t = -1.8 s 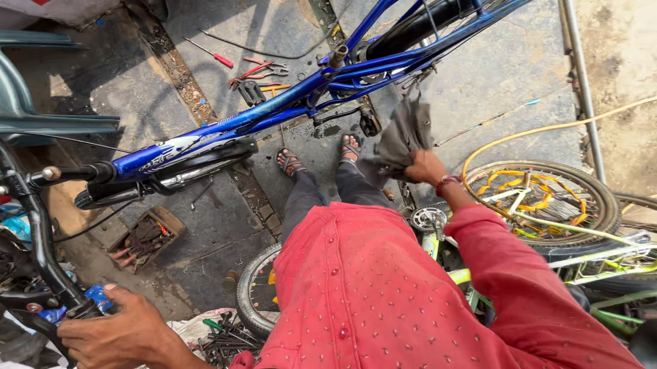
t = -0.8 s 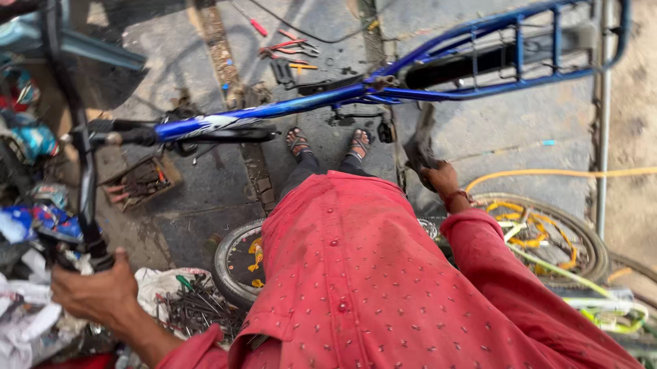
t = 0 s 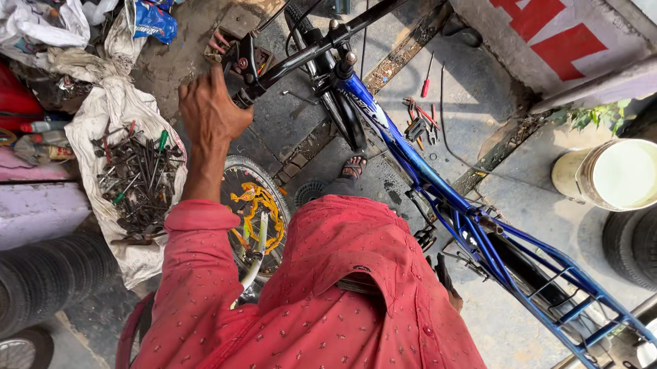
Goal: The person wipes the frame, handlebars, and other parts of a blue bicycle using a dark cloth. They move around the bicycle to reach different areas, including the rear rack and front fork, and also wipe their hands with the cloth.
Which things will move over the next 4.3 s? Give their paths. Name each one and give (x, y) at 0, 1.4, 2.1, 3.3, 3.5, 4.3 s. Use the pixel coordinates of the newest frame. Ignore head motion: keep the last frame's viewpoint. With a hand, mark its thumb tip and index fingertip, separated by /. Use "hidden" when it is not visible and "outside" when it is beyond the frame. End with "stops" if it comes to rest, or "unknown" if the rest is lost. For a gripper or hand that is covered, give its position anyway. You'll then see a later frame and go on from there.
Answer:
blue bicycle: (419, 172) (375, 117) (348, 92) (342, 113) (341, 125) (304, 70)
dark cloth: (443, 275) (390, 62) (358, 61) (359, 107) (356, 94) (342, 102)
left hand: (251, 105)/(219, 69) (228, 96)/(216, 81) (220, 86)/(212, 74) (221, 88)/(208, 81) (223, 88)/(207, 80) (224, 83)/(208, 74)
right hand: (439, 273)/(440, 279) (409, 53)/(424, 9) (374, 62)/(371, 34) (362, 115)/(366, 113) (343, 119)/(356, 104) (330, 111)/(342, 103)

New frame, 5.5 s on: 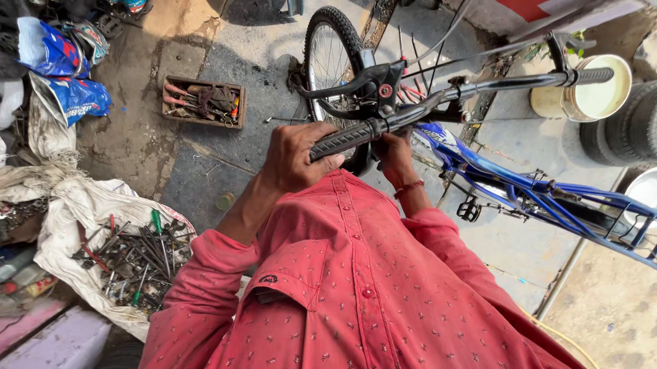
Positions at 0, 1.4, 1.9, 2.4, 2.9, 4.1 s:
blue bicycle: (472, 164) (493, 165) (504, 175) (508, 171) (502, 176) (499, 165)
dark cloth: (395, 135) (405, 122) (381, 117) (379, 114) (382, 130) (388, 126)
left hand: (342, 157)/(336, 135) (328, 158)/(331, 123) (329, 163)/(332, 124) (331, 166)/(335, 131) (330, 171)/(331, 136) (329, 165)/(329, 129)
right hand: (384, 135)/(394, 122) (392, 127)/(408, 121) (362, 115)/(373, 108) (358, 122)/(393, 121) (358, 107)/(380, 111) (370, 112)/(375, 109)

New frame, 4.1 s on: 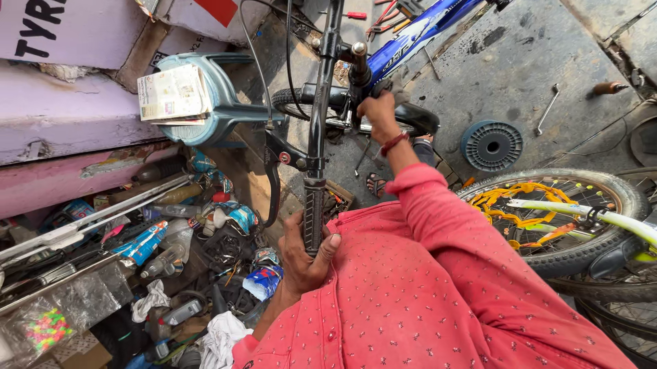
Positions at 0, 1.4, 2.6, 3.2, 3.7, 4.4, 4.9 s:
blue bicycle: (439, 15) (434, 10) outside (437, 20) (404, 84) (376, 131) (362, 140)
dark cloth: (380, 92) (373, 102) (428, 24) (366, 85) (376, 99) (361, 85) (417, 147)
left hand: (337, 237)/(311, 214) (317, 231)/(296, 212) (311, 231)/(291, 213) (312, 232)/(294, 213) (319, 239)/(294, 213) (324, 240)/(299, 219) (345, 248)/(314, 218)
right hand: (357, 109)/(357, 102) (380, 82)/(378, 84) (410, 20)/(411, 25) (358, 99)/(375, 69) (368, 109)/(385, 81) (339, 94)/(353, 92) (442, 159)/(481, 132)

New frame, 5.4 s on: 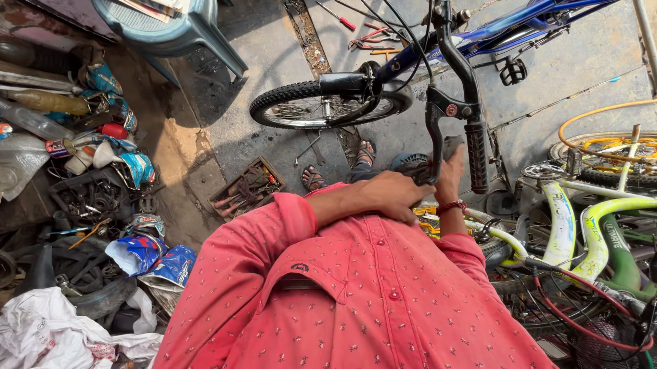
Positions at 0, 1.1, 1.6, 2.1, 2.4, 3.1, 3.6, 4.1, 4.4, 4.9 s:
blue bicycle: (488, 36) (501, 27) stops
dark cloth: (448, 152) (409, 162) (403, 155) (403, 149) (426, 153) (451, 14) outside outside outside (477, 21)
left hand: (412, 221)/(429, 190) (286, 159)/(270, 144) (283, 224)/(276, 222) (278, 199)/(268, 193) (282, 203)/(270, 197) (295, 183)/(283, 181) (317, 184)/(307, 182) (328, 166)/(319, 170) (326, 167)/(318, 177) (327, 184)/(311, 186)
right hand: (435, 153)/(451, 146) (425, 149)/(433, 143) (415, 149)/(424, 143) (421, 146)/(430, 141) (458, 131)/(444, 129) outside outside outside outside outside

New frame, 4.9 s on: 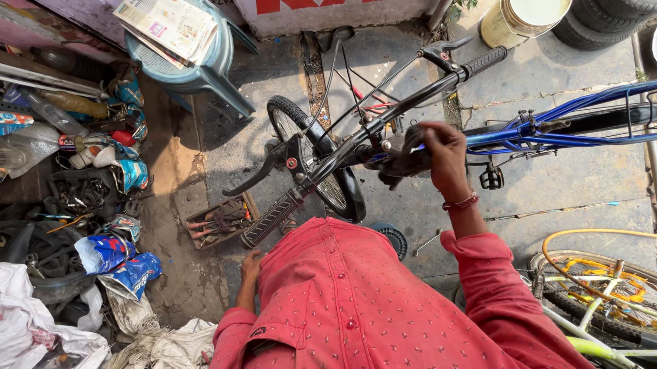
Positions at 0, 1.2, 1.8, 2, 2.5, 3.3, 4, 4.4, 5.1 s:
blue bicycle: (483, 138) (483, 138) (460, 146) (456, 152) (423, 164) (423, 164) (423, 164) (423, 164) (414, 169)
dark cloth: (406, 157) (346, 153) (361, 163) (378, 143) (397, 161) (374, 211) (359, 280) (357, 283) hidden
left hand: (272, 248)/(259, 244) (269, 244)/(257, 238) (230, 245)/(224, 239) (209, 248)/(205, 241) (214, 271)/(213, 265) (218, 269)/(214, 263) (216, 251)/(214, 233) (229, 232)/(189, 191) (284, 332)/(313, 328)
right hand: (426, 130)/(421, 123) (358, 160)/(358, 130) (371, 155)/(381, 130) (374, 165)/(390, 138) (403, 155)/(412, 144) (389, 208)/(392, 204) (387, 267)/(390, 272) (383, 280)/(386, 285) (389, 282)/(396, 282)

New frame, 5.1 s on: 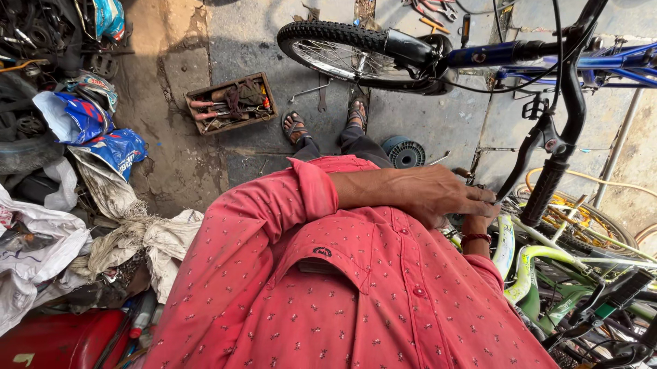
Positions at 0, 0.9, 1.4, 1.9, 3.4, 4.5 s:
blue bicycle: (585, 64) (605, 63) stops
dark cloth: hidden (444, 201) (432, 196) (424, 189) (226, 37) outside
left hand: (441, 217)/(497, 213) (459, 202)/(483, 180) (452, 205)/(480, 182) (317, 107)/(314, 89) (235, 191)/(229, 188) (204, 132)/(210, 143)
right hand: (473, 185)/(473, 186) (460, 192)/(462, 192) (452, 191)/(455, 194) (458, 187)/(458, 190) (241, 57)/(231, 44) outside

